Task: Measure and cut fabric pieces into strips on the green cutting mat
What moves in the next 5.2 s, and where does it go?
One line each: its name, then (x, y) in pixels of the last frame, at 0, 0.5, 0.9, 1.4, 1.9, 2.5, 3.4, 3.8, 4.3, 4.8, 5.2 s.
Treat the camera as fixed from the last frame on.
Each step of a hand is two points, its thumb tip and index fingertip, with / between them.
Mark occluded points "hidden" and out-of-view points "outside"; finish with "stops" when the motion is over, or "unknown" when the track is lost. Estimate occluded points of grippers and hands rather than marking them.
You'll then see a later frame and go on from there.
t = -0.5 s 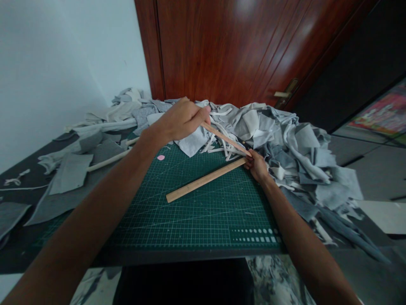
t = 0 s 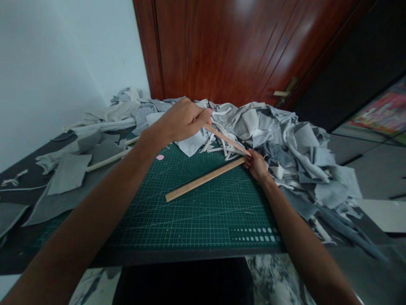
wooden ruler: (222, 136) (223, 138) (224, 137) (224, 138) (223, 138) (221, 138) (218, 134) (206, 164) (206, 168) (211, 164) (219, 166)
left hand: (211, 113)/(208, 129) (211, 114)/(208, 129) (212, 115)/(208, 129) (215, 115)/(205, 131) (219, 113)/(208, 131) (213, 105)/(209, 130) (198, 85)/(194, 114) (197, 87)/(196, 116) (214, 120)/(205, 136) (215, 166)/(213, 164) (217, 172)/(210, 169)
right hand: (247, 147)/(250, 155) (247, 148)/(250, 154) (247, 148)/(250, 155) (247, 148)/(250, 155) (246, 148)/(249, 155) (246, 148)/(248, 155) (245, 148)/(246, 156) (243, 151)/(244, 156) (242, 153)/(242, 152) unknown

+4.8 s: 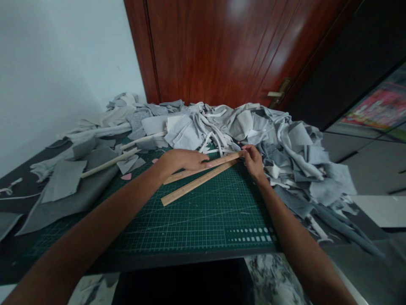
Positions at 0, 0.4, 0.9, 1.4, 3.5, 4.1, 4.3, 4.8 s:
wooden ruler: (204, 166) (215, 167) (217, 167) (220, 161) (215, 187) stops
wooden ruler: (202, 180) (202, 180) (211, 172) (212, 165) (215, 190) stops
large grey fabric rectangle: (75, 198) (75, 198) (75, 198) (75, 198) (75, 198) (75, 198) (75, 198) (67, 169)
left hand: (210, 168)/(209, 166) (212, 174)/(207, 171) (196, 175)/(204, 171) (186, 165)/(194, 164) (213, 175)/(214, 174) (172, 158)/(180, 153) (139, 171)/(142, 166) (39, 167)/(62, 157)

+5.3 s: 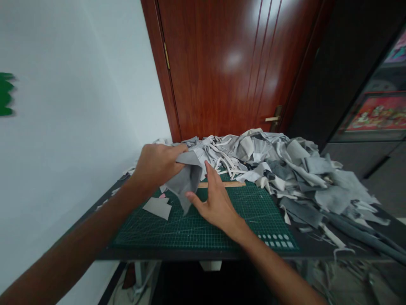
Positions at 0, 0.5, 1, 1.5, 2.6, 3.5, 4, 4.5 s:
wooden ruler: (222, 184) (222, 184) (222, 184) (222, 184) (215, 182) (205, 203) (208, 202) (212, 206)
large grey fabric rectangle: (183, 180) (218, 186) (221, 217) (219, 211) (213, 212) stops
left hand: (183, 157)/(181, 154) (192, 188)/(199, 188) (181, 230)/(190, 231) (203, 216)/(211, 211) (194, 202)/(194, 187) (185, 202)/(187, 196) (191, 205)/(198, 201) (192, 207)/(200, 205)
right hand: (192, 194)/(202, 164) (265, 196)/(244, 179) (274, 238)/(250, 220) (266, 209)/(246, 203) (239, 185)/(239, 182) (238, 203)/(236, 198) (237, 202)/(235, 197) (238, 208)/(235, 204)

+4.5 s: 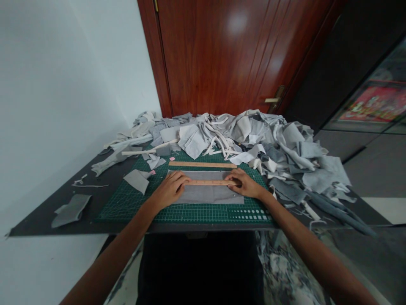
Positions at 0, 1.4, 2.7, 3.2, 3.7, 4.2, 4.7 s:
pink tailor's chalk: (172, 158) (171, 158) (209, 170) (205, 176) (205, 178) (211, 178) (219, 178)
left hand: (183, 185)/(191, 183) (194, 196)/(196, 185) (194, 195)/(195, 184) (201, 201)/(203, 186) (204, 201)/(205, 186) (207, 199)/(207, 185) (208, 199)/(207, 184)
right hand: (229, 186)/(226, 183) (170, 159)/(171, 160) (208, 170)/(209, 172) (203, 177)/(205, 179) (203, 180)/(205, 181) (209, 180)/(211, 181) (216, 181)/(220, 182)

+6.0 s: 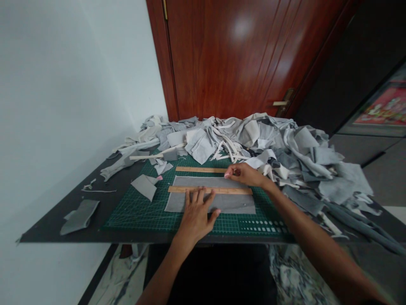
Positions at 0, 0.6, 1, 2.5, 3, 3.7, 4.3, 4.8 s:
wooden ruler: (210, 191) (204, 192) (207, 190) (204, 191) (204, 192) (204, 192) (205, 196) (209, 201)
pink tailor's chalk: (226, 175) (182, 181) (181, 182) (179, 182) (177, 184) (235, 177) (236, 168) (236, 168)
left hand: (218, 210)/(215, 192) (218, 210)/(216, 193) (217, 209)/(215, 193) (218, 211)/(215, 194) (218, 210)/(215, 195) (218, 211)/(215, 192) (212, 206)/(211, 196) (207, 208)/(212, 203)
right hand: (224, 178)/(226, 179) (183, 185)/(182, 187) (185, 186)/(182, 187) (181, 186)/(181, 187) (180, 187)/(179, 187) (234, 178)/(235, 180) (236, 199)/(233, 195) (241, 207)/(239, 203)

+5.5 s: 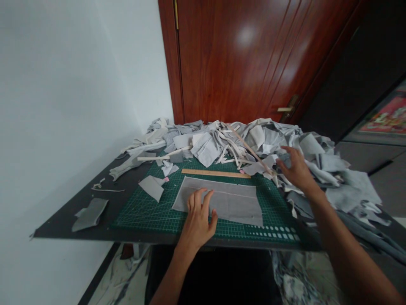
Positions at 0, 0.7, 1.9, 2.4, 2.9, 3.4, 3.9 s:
black scissors: hidden (257, 157) hidden hidden (364, 89) (284, 184) (271, 166)
right hand: (276, 161)/(276, 152) (258, 164)/(262, 163) unknown

